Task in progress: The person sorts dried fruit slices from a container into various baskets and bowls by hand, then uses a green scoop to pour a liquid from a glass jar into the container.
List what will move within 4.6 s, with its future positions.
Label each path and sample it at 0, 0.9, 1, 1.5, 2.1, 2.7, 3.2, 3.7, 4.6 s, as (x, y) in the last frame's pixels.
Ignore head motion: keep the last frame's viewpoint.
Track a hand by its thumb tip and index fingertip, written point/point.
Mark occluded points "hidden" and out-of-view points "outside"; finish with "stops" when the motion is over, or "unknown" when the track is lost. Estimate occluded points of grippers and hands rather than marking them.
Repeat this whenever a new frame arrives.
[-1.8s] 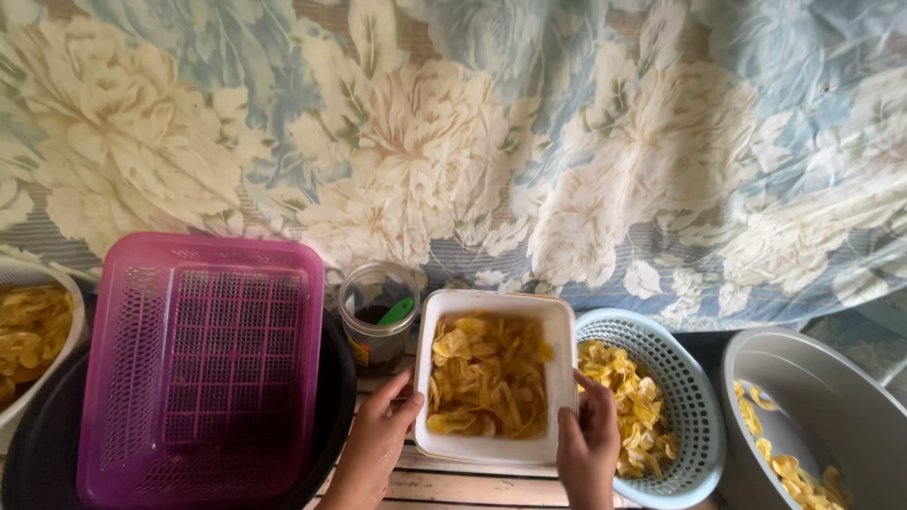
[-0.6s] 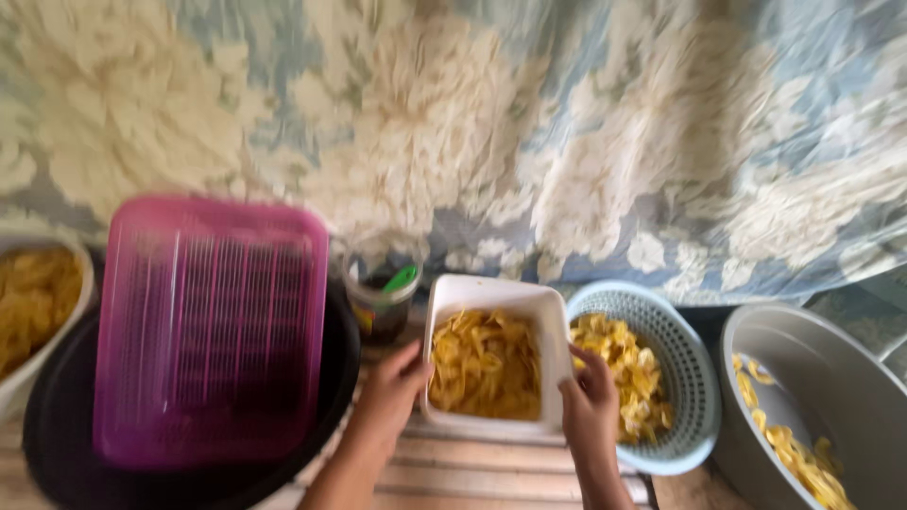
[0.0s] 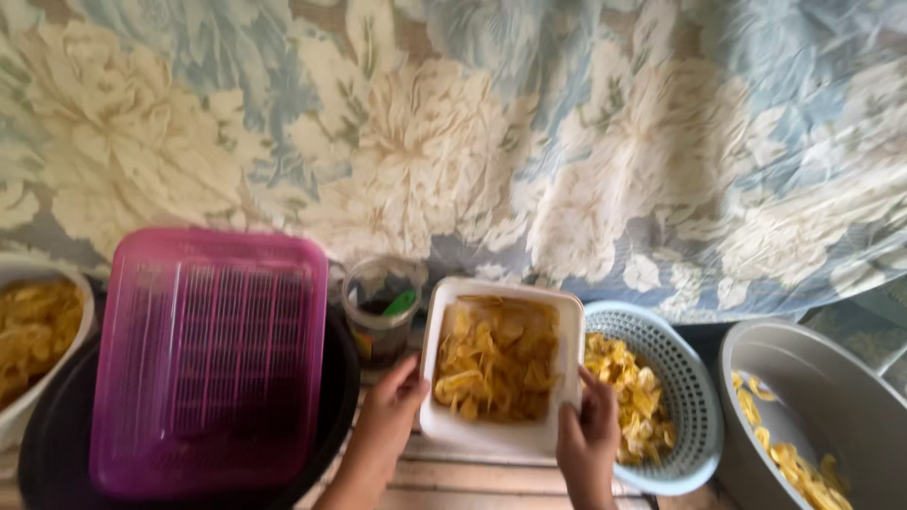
white square plastic container: (502, 367) (499, 375) (504, 373) (502, 366) (488, 384) (490, 374) (493, 373) (496, 371) (487, 392)
left hand: (431, 379)/(422, 353) (428, 392)/(422, 368) (428, 389)/(421, 363) (428, 387)/(420, 363) (421, 398)/(418, 380) (422, 394)/(417, 364) (423, 395)/(418, 367) (426, 391)/(421, 360) (422, 410)/(421, 388)
right hand: (565, 401)/(582, 365) (566, 406)/(577, 371) (568, 411)/(584, 374) (568, 405)/(581, 370) (559, 416)/(561, 385) (558, 407)/(569, 370) (558, 406)/(570, 368) (560, 404)/(575, 365) (558, 425)/(559, 392)

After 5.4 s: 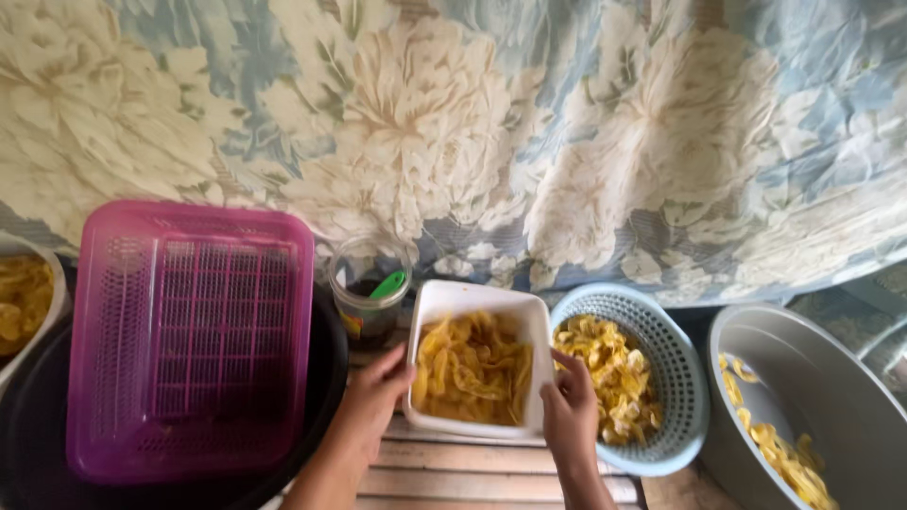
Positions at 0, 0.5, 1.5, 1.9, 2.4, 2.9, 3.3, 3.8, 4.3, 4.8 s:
right hand: (547, 393)/(551, 362) (548, 393)/(554, 356) (551, 387)/(557, 350) (547, 392)/(552, 358) (550, 384)/(558, 351) (547, 390)/(553, 356) (548, 378)/(559, 340) (552, 378)/(565, 342) (555, 384)/(570, 350) (558, 381)/(572, 346)

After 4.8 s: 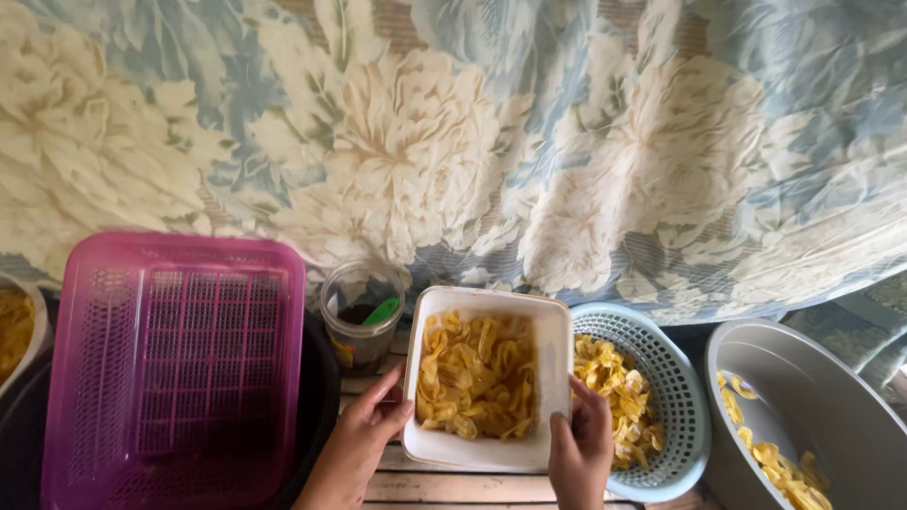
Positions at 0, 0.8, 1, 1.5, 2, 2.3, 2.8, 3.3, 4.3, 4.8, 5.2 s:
white square plastic container: (488, 378) (479, 365) (517, 346) (716, 325) (716, 329) (727, 348) (723, 355) (732, 337) (756, 366) (445, 391) (431, 395)
light blue round colander: (633, 401) (633, 401) (633, 401) (618, 402) (619, 405) (617, 409) (619, 410) (619, 410) (609, 411) stops
left hand: (411, 406)/(406, 370) (402, 393)/(395, 360) (447, 364)/(439, 326) (561, 418)/(533, 399) (555, 422)/(555, 399) (547, 416)/(549, 394) (547, 416)/(550, 397) (549, 421)/(551, 401) (526, 375)/(503, 343) (373, 416)/(360, 379) (368, 416)/(355, 379)
right hand: (557, 415)/(570, 379) (554, 407)/(561, 362) (583, 375)/(599, 334) (752, 369)/(746, 327) (744, 403)/(718, 376) (748, 408)/(725, 381) (765, 410)/(736, 379) (776, 407)/(752, 378) (793, 429)/(855, 395) (707, 378)/(697, 358) (763, 470)/(788, 488)

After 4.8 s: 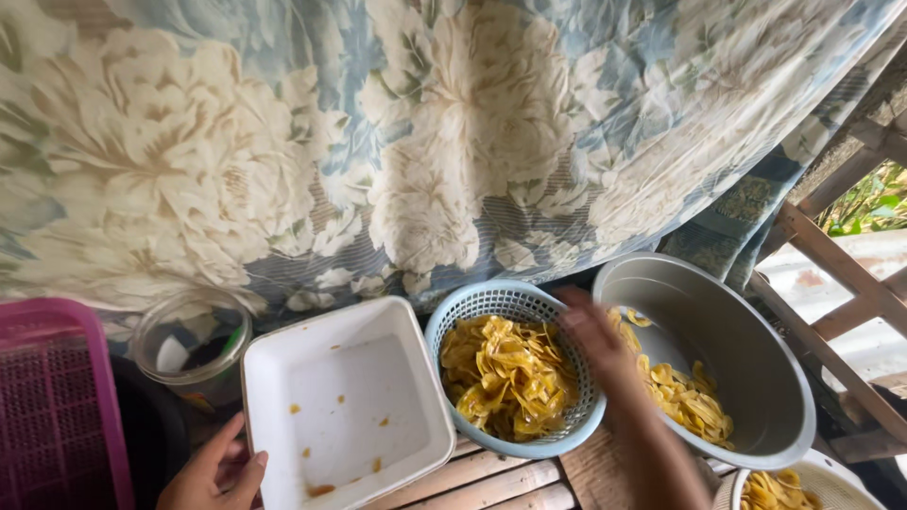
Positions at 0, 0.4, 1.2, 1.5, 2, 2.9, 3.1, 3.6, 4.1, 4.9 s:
handful of yellow fruit slices: hidden hidden hidden (650, 395) (670, 339) (333, 422) stops
handful of yellow fruit slices: hidden hidden hidden hidden hidden hidden hidden (643, 394) (646, 406) (653, 367)
left hand: (265, 460)/(242, 422) (268, 457)/(245, 422) (270, 461)/(246, 425) (272, 456)/(246, 419) (271, 453)/(250, 420) (273, 458)/(256, 424) (277, 461)/(256, 425) (266, 467)/(250, 433) (268, 452)/(252, 421) (269, 437)/(254, 409)
right hand: (580, 324)/(573, 306) (654, 388)/(679, 395) (622, 393)/(625, 367) (634, 385)/(623, 366) (684, 323)/(667, 302) (617, 295)/(626, 297) (603, 329)/(620, 340) (602, 366)/(595, 375) (617, 386)/(612, 396) (664, 355)/(651, 345)

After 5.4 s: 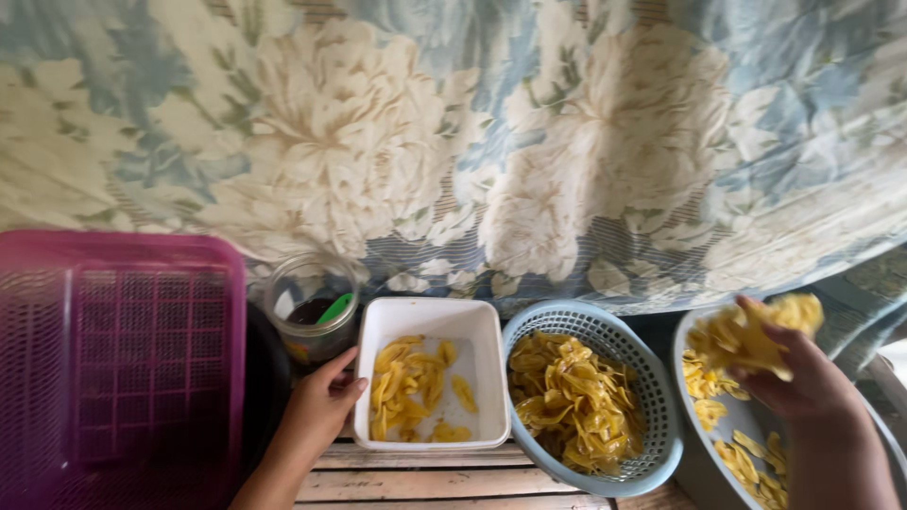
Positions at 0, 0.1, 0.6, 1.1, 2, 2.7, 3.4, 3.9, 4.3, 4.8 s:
green plastic scoop: (335, 309) (335, 309) (335, 309) (335, 309) (335, 309) (335, 309) (335, 309) (331, 314) (329, 317) (353, 297)
handful of yellow fruit slices: (751, 334) (675, 311) (421, 394) (421, 394) (421, 394) (421, 394) hidden hidden hidden hidden
handful of yellow fruit slices: hidden hidden hidden (742, 446) (727, 409) (674, 329) (411, 391) hidden hidden hidden
left hand: (365, 382)/(356, 351) (367, 382)/(358, 351) (373, 385)/(362, 352) (366, 388)/(356, 356) (362, 388)/(352, 357) (370, 387)/(359, 357) (276, 276)/(279, 268) (278, 279)/(285, 270) (280, 276)/(286, 266) (285, 259)/(276, 248)
right hand: (758, 337)/(739, 307) (686, 309)/(664, 276) (446, 357)/(452, 313) (731, 416)/(747, 436) (719, 423)/(714, 417) (681, 326)/(669, 318) (374, 281)/(368, 267) (339, 306)/(342, 303) (344, 305)/(348, 306) (405, 285)/(398, 290)

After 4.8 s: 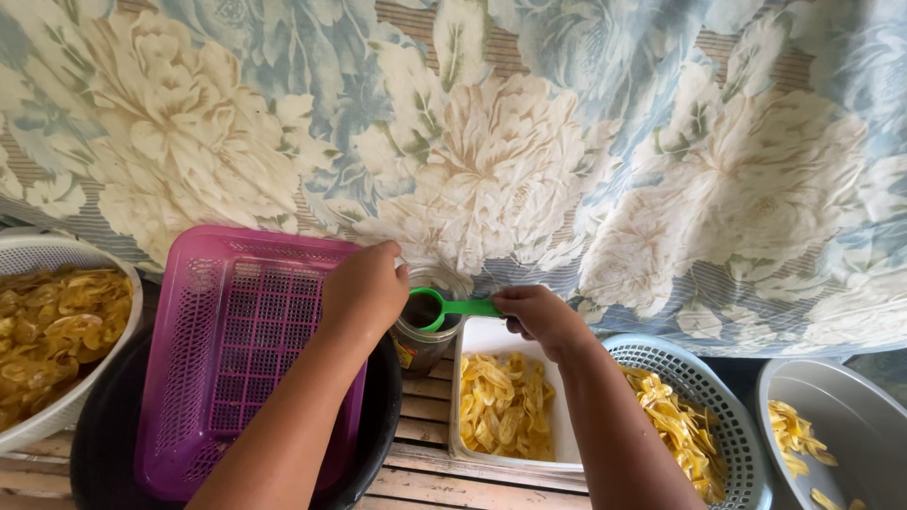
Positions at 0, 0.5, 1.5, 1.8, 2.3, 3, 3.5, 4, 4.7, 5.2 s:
green plastic scoop: (446, 307) (509, 306) (428, 315) (410, 329) (432, 311) (532, 359) (520, 304) (413, 330) (476, 296) (538, 387)
left hand: (405, 267)/(395, 255) (398, 299)/(387, 284) (395, 311)/(387, 291) stops
right hand: (496, 302)/(487, 306) (567, 319)/(552, 321) (456, 300)/(454, 302) (414, 313)/(419, 311) (480, 294)/(475, 299) (579, 369)/(571, 362) (584, 319)/(574, 310) (418, 313)/(425, 313) (537, 295)/(528, 298) (582, 422)/(581, 407)

